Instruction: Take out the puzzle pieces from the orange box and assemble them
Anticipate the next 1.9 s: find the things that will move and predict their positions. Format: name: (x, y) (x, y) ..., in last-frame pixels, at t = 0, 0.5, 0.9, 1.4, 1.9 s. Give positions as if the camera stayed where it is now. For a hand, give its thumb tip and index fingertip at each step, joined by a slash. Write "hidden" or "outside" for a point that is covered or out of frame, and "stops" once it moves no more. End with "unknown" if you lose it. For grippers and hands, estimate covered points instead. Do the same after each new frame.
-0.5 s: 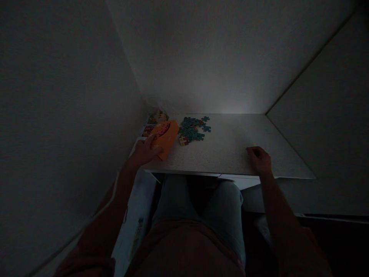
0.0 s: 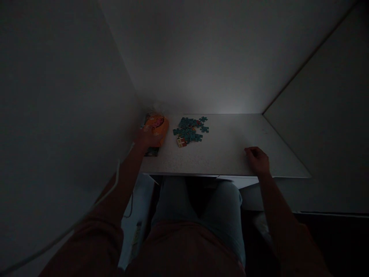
left hand: (163, 134)/(153, 127) (168, 138)/(152, 127) (168, 138)/(153, 127) (192, 144)/(188, 135) (185, 140)/(183, 135)

